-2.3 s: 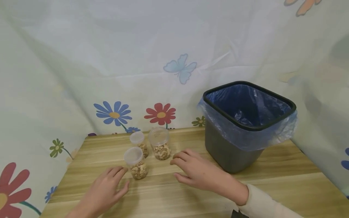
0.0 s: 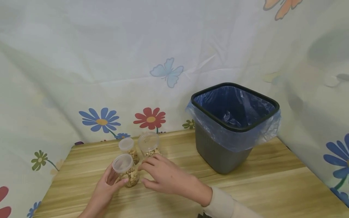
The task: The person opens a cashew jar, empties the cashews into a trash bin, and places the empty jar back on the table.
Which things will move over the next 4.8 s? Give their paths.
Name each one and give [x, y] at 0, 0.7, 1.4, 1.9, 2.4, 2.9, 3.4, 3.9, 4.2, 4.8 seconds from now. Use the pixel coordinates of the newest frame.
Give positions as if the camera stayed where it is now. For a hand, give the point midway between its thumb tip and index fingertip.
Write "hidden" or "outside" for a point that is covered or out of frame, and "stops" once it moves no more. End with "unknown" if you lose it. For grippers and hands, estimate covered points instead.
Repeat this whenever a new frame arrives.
clear plastic cashew jar: [128, 173] [127, 173] [127, 175] [128, 177] [128, 178] [128, 179] [128, 178] [128, 180] [128, 183] [128, 184]
left hand: [121, 166] [125, 165] [125, 165] [125, 164] [125, 164] [127, 165] [128, 168] [128, 168] [129, 171] [128, 171]
right hand: [138, 173] [134, 169] [123, 164] [117, 160] [114, 165] [118, 166] [121, 168] [120, 170] stops

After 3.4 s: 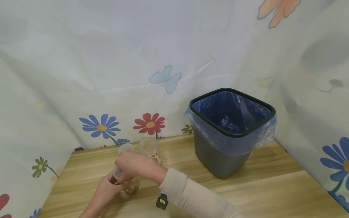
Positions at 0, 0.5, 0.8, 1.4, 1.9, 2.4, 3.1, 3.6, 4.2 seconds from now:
clear plastic cashew jar: [128, 183] [127, 185] [128, 187] [128, 188] [131, 187] [131, 187] [131, 185] [132, 189] [133, 189]
left hand: [128, 173] [128, 173] [129, 176] [128, 176] [132, 178] stops
right hand: [121, 173] [120, 175] [116, 173] [118, 173] [124, 175] [123, 179] [116, 178] [120, 171] [120, 172]

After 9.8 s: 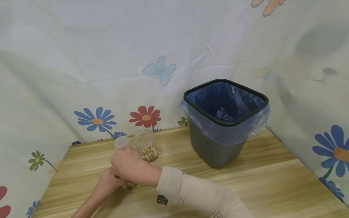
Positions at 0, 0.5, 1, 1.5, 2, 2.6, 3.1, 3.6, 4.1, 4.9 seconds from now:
clear plastic cashew jar: [129, 183] [130, 178] [129, 176] [128, 175] [127, 172] [127, 172] [127, 172] [128, 169] stops
round translucent jar lid: [119, 168] [119, 167] [120, 164] [128, 159] [145, 158] [161, 161] [164, 161] stops
left hand: [127, 173] [129, 171] [128, 171] [129, 168] [131, 167] [131, 167] [131, 168] [132, 165] stops
right hand: [115, 167] [118, 169] [116, 166] [124, 161] [140, 160] [154, 162] [158, 160] [158, 158] [160, 161] [160, 155]

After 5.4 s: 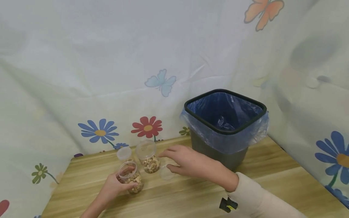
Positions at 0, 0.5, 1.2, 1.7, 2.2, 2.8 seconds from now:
clear plastic cashew jar: [131, 177] [131, 178] [131, 178] [131, 177] [130, 178] [129, 166]
gray trash bin with blue liner: [222, 132] [222, 132] [221, 131] [216, 127] stops
left hand: [135, 173] [135, 173] [135, 173] [135, 173] [134, 173] [134, 163]
right hand: [161, 160] [212, 139] [248, 115] [243, 107] [241, 109] [240, 110]

